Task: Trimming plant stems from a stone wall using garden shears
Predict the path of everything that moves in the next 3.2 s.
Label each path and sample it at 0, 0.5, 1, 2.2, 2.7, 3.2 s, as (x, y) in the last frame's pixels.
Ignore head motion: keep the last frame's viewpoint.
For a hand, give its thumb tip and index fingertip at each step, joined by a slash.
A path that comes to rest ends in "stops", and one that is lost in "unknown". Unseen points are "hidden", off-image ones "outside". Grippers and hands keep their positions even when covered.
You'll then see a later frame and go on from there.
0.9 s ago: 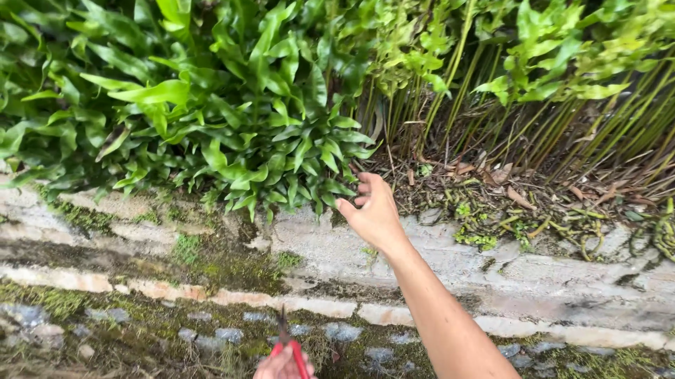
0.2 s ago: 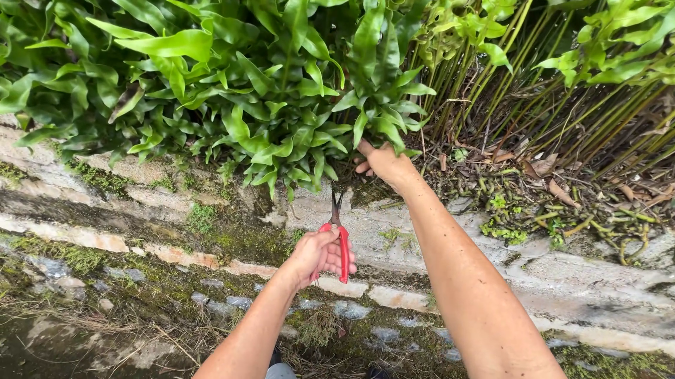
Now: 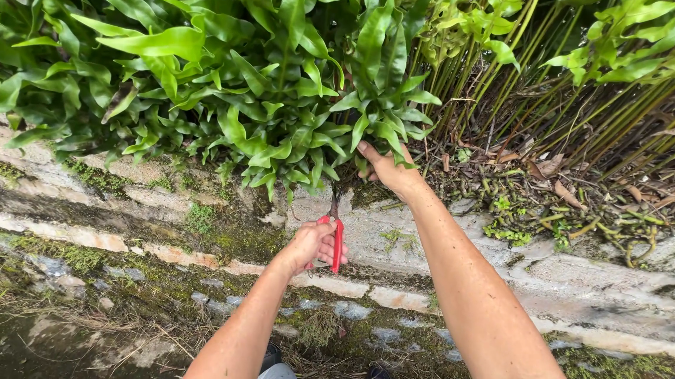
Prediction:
red-handled garden shears: (333, 225) (325, 216) (320, 217) (336, 224) (336, 210) (330, 211)
bunch of green fern fronds: (382, 103) (370, 122) (390, 157) (364, 140) (360, 129) (365, 135)
left hand: (334, 222)/(344, 239) (328, 216)/(329, 229) (327, 211)/(327, 229) (337, 217)/(351, 233) (332, 197)/(354, 213) (334, 197)/(343, 214)
right hand: (358, 142)/(359, 154) (365, 159)/(351, 163) (361, 195)/(358, 187) (374, 163)/(365, 152) (382, 142)/(351, 138) (380, 155)/(353, 153)

